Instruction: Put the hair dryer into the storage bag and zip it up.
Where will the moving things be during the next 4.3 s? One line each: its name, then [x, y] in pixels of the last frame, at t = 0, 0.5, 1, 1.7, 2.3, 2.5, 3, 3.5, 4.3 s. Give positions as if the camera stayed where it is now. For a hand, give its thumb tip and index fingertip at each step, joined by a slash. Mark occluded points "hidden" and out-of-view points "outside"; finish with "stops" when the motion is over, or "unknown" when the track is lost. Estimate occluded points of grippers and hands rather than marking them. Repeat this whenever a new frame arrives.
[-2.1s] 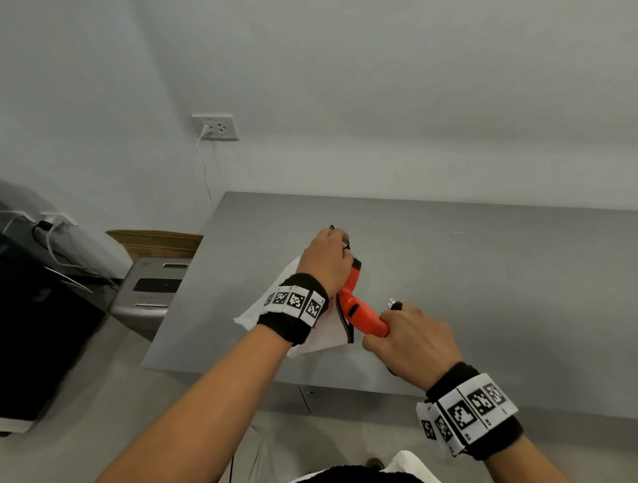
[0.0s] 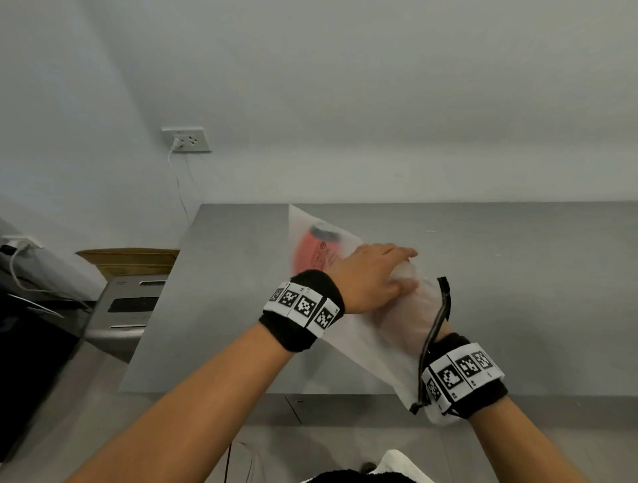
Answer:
orange-red hair dryer: hidden [328, 324] [317, 318] [316, 368] [378, 370] [368, 331] [346, 320] [355, 324] [366, 309]
translucent storage bag with black zipper: [367, 317] [351, 292] [325, 283] [347, 329] [384, 326] [381, 297] [360, 304] [371, 307] [373, 285]
left hand: [412, 281]/[413, 256] [324, 216]/[327, 225] [270, 239]/[271, 247] [327, 253]/[331, 241] [342, 240]/[347, 240] [325, 242]/[327, 238] [312, 250]/[316, 251] [312, 249]/[318, 253] [300, 235]/[305, 241]

